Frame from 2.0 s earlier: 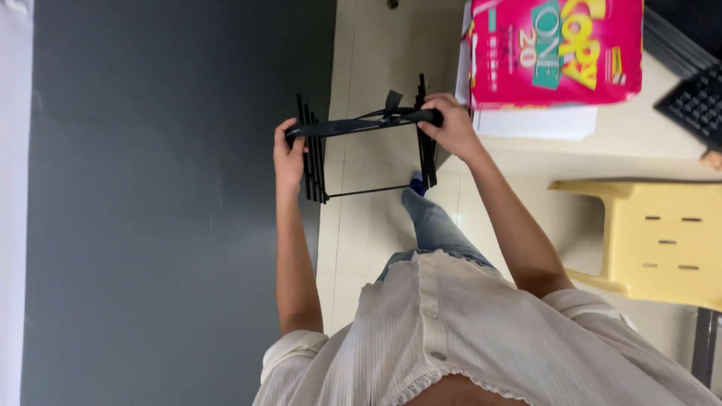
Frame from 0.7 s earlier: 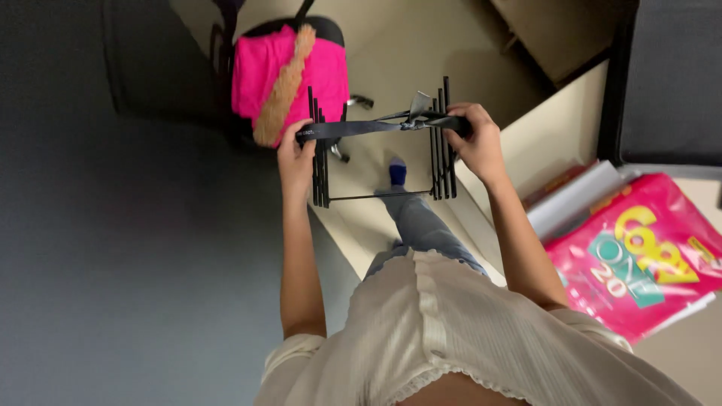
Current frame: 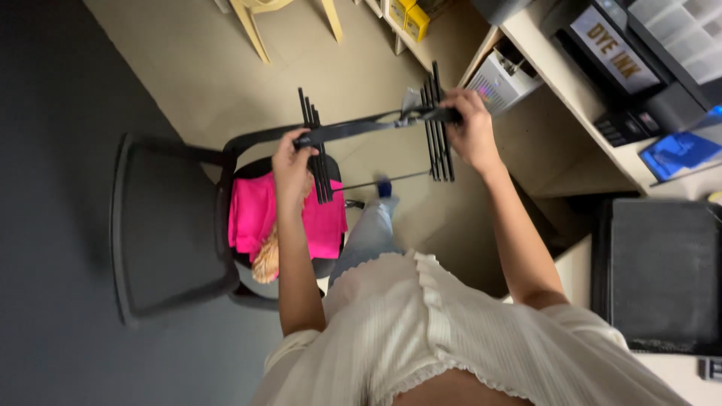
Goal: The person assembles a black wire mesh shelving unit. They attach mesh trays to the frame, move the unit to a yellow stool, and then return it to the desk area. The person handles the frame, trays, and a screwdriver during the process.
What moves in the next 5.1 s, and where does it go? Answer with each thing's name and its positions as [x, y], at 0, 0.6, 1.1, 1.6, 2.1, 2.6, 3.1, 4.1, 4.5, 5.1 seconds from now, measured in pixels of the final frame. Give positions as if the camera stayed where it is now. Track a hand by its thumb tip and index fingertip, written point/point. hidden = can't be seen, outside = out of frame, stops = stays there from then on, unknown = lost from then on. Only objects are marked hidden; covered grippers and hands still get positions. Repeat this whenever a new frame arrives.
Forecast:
black wire rack frame with handle: [376, 124] [313, 9] outside outside outside outside stops
thin black metal rod: [686, 176] [686, 176] [686, 176] [686, 176] [686, 176] [686, 176] [686, 176] [686, 176] [689, 177] [667, 159]
left hand: [310, 148]/[307, 133] outside outside outside outside outside outside [646, 137]/[650, 146] [664, 185]/[680, 182] [677, 176]/[675, 170]
right hand: [455, 125]/[446, 104] outside unknown

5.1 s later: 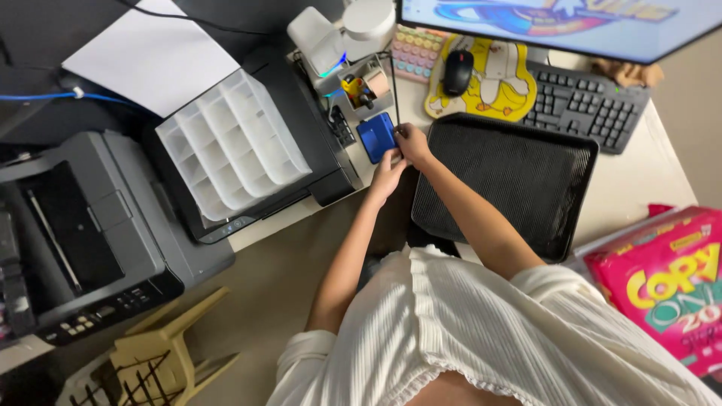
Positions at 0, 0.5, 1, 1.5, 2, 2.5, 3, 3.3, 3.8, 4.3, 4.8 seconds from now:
thin black metal rod: [395, 96] [349, 149] [199, 317] outside outside outside outside outside outside outside outside
left hand: [404, 157]/[399, 148] [344, 141]/[314, 117] [148, 317]/[142, 307] outside outside outside outside outside outside outside outside
right hand: [393, 135]/[396, 127] [380, 183]/[377, 176] [266, 280]/[267, 277] [191, 357]/[196, 354] outside outside outside outside outside outside outside

